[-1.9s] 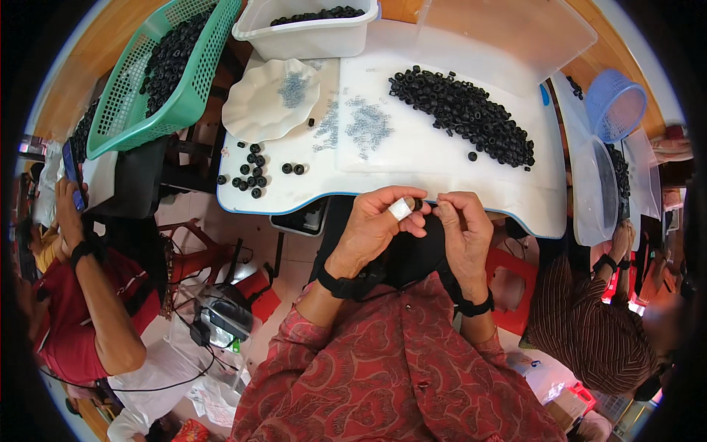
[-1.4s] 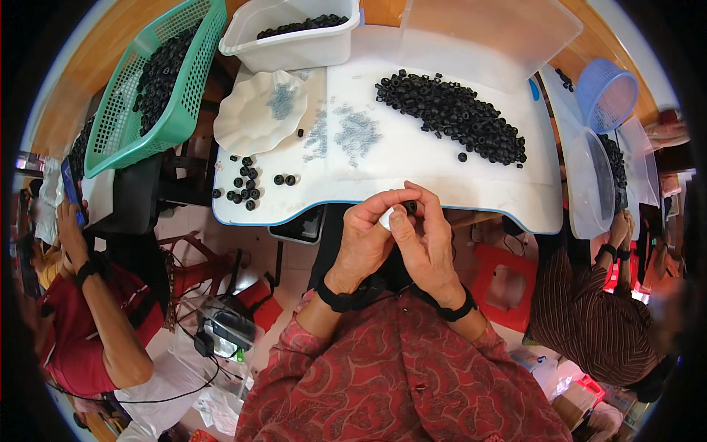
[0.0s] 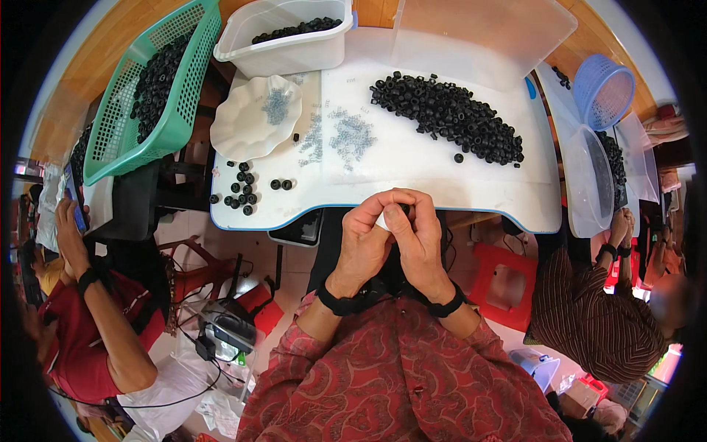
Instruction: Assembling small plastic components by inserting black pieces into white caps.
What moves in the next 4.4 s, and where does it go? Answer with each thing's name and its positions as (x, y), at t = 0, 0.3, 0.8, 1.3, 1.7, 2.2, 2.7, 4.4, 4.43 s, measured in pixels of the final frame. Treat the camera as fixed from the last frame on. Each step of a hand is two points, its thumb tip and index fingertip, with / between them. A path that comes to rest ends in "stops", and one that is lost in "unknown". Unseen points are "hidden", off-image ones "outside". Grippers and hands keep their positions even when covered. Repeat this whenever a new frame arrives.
round black plastic cap: (404, 209) (402, 213) (403, 209) (407, 206) (409, 205) (408, 204) (408, 204) (423, 205) (422, 205)
left hand: (398, 212)/(409, 200) (392, 219)/(404, 203) (393, 215)/(403, 198) (397, 212)/(405, 196) (398, 208)/(407, 190) (398, 210)/(402, 195) (397, 210)/(397, 198) (413, 218)/(419, 189) (412, 216)/(418, 190)
right hand: (390, 213)/(397, 194) (382, 222)/(399, 191) (397, 219)/(407, 187) (408, 214)/(410, 183) (410, 211)/(412, 184) (406, 212)/(412, 190) (405, 215)/(409, 193) (438, 204)/(421, 196) (436, 205)/(419, 196)

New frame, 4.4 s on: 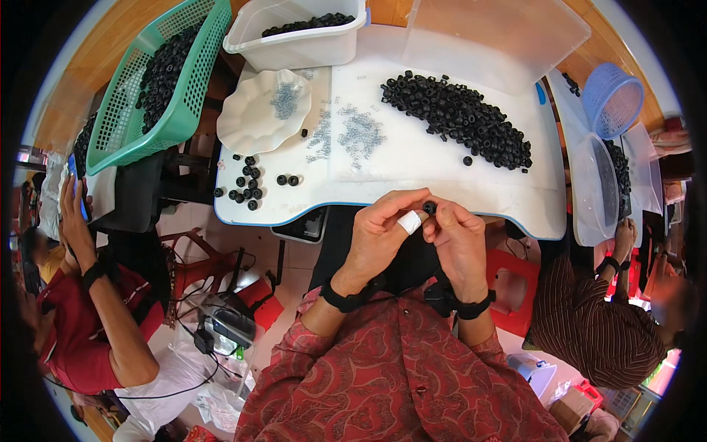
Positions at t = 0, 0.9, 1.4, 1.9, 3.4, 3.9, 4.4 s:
round black plastic cap: (430, 207) (419, 221) (419, 214) (421, 209) hidden hidden hidden
small black plastic insert: hidden hidden hidden hidden (436, 199) (452, 192) (432, 196)
left hand: (420, 218)/(426, 191) (410, 214)/(415, 212) (411, 204)/(412, 202) (407, 202)/(410, 197) (401, 198)/(407, 195) (400, 202)/(406, 197) (406, 203)/(410, 198)
right hand: (444, 207)/(427, 197) (413, 230)/(423, 213) (426, 215)/(421, 203) (429, 211)/(425, 199) (444, 204)/(445, 196) (458, 199)/(459, 187) (439, 204)/(440, 192)

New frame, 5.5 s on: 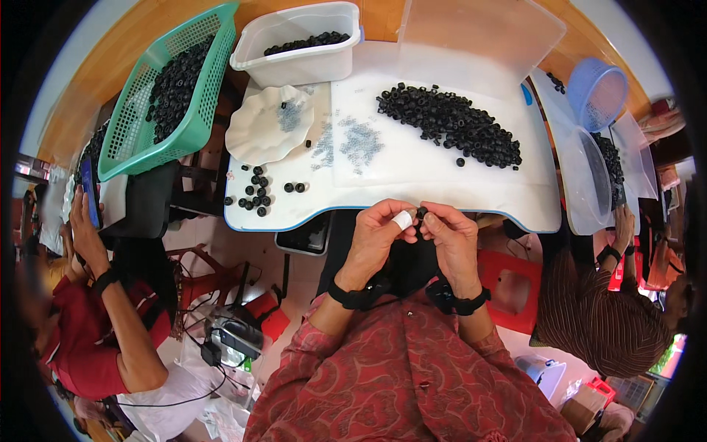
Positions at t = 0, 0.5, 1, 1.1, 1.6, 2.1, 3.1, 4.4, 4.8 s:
round black plastic cap: (419, 214) hidden hidden hidden hidden hidden hidden (342, 202) (348, 205)
small black plastic insert: (284, 105) (284, 105) (284, 105) (284, 105) (284, 105) (284, 105) hidden (370, 198) (371, 203)
left hand: (409, 214)/(414, 209) (411, 224)/(418, 212) (403, 221)/(411, 212) (400, 220)/(408, 210) (370, 212)/(376, 201) (338, 204)/(342, 189) (343, 205)/(346, 191) (331, 206)/(340, 188) (340, 209)/(346, 192)
right hand: (430, 218)/(426, 203) (426, 223)/(425, 221) (420, 225)/(419, 219) (418, 227)/(416, 220) (400, 207)/(397, 200) (310, 110)/(307, 106) (304, 103)/(303, 102) (381, 196)/(376, 191) (382, 202)/(378, 194)

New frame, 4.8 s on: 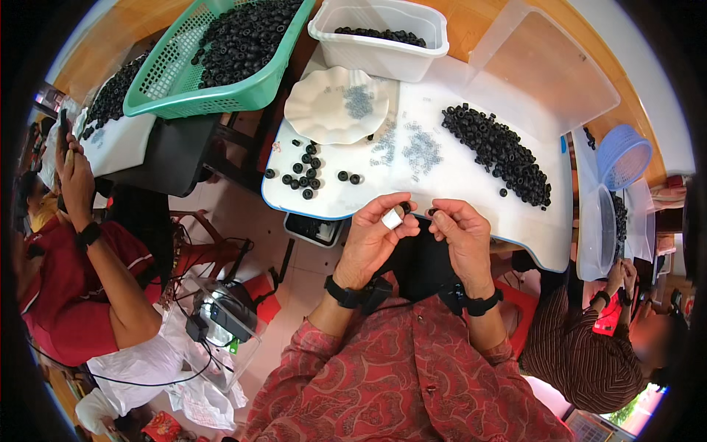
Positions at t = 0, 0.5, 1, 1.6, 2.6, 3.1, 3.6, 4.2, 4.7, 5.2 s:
right hand: (439, 213)/(435, 204) (435, 201)/(433, 197) (463, 200)/(465, 197) (433, 186)/(435, 181) (444, 183)/(445, 181) (432, 178)/(434, 177) (442, 179)/(445, 175) (439, 178)/(439, 173) (449, 187)/(448, 180) (444, 185)/(443, 178)

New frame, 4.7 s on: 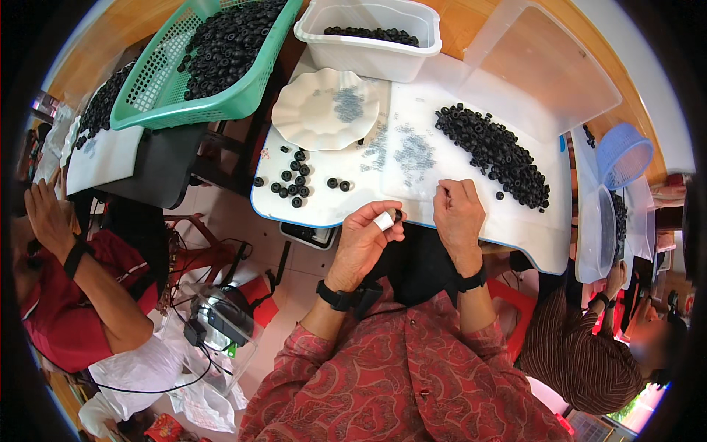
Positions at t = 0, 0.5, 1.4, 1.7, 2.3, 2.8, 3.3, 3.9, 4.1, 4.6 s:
round black plastic cap: (398, 215) (397, 216) (397, 216) (401, 215) (407, 217) (409, 221) (408, 218) (427, 225) (429, 231) (444, 232)
left hand: (389, 215)/(398, 204) (388, 216)/(397, 205) (389, 215)/(397, 204) (392, 214)/(401, 203) (398, 218)/(407, 205) (403, 221)/(413, 212) (400, 218)/(409, 206) (419, 225)/(429, 215) (423, 232)/(433, 222) (436, 231)/(448, 220)
right hand: (443, 192)/(442, 184) (439, 190)/(437, 182) (442, 191)/(443, 188) (451, 199)/(451, 197) (425, 221)/(424, 219) (422, 223)/(422, 221) (427, 223)/(422, 215) (439, 236)/(437, 231) (441, 245)/(440, 238) (459, 254)/(463, 239)

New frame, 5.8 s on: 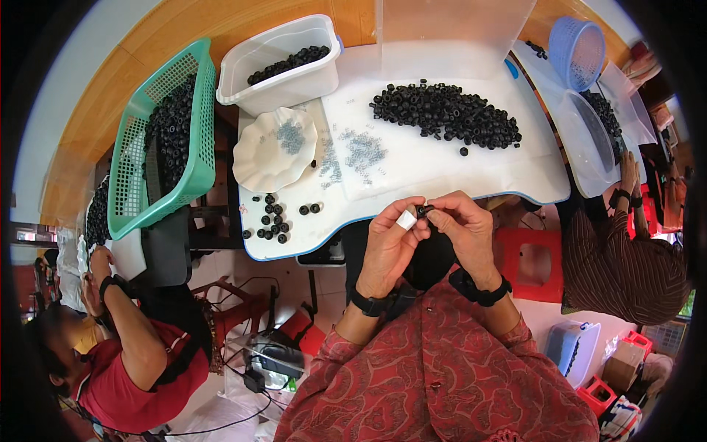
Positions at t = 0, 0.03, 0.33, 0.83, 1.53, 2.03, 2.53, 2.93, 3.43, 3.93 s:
round black plastic cap: (420, 211) (420, 211) (421, 212) (424, 213) (429, 216) (431, 216) (433, 218) (432, 219) stops
small black plastic insert: (429, 209) (428, 209) (430, 209) (432, 212) (440, 215) (440, 216) (441, 217) (440, 219) stops
left hand: (410, 212)/(419, 199) (410, 213)/(419, 199) (412, 212)/(420, 199) (415, 215)/(422, 201) (420, 217)/(430, 204) (421, 217)/(431, 206) (424, 218)/(432, 206) (422, 220)/(429, 207) (420, 221)/(426, 208) (417, 222)/(424, 207)
right hand: (435, 214)/(433, 204) (435, 214)/(433, 204) (436, 214)/(434, 205) (437, 216)/(436, 208) (445, 220)/(443, 211) (445, 221)/(444, 212) (447, 221)/(446, 212) (447, 222)/(446, 213) (444, 226)/(444, 217) (444, 226)/(441, 217)

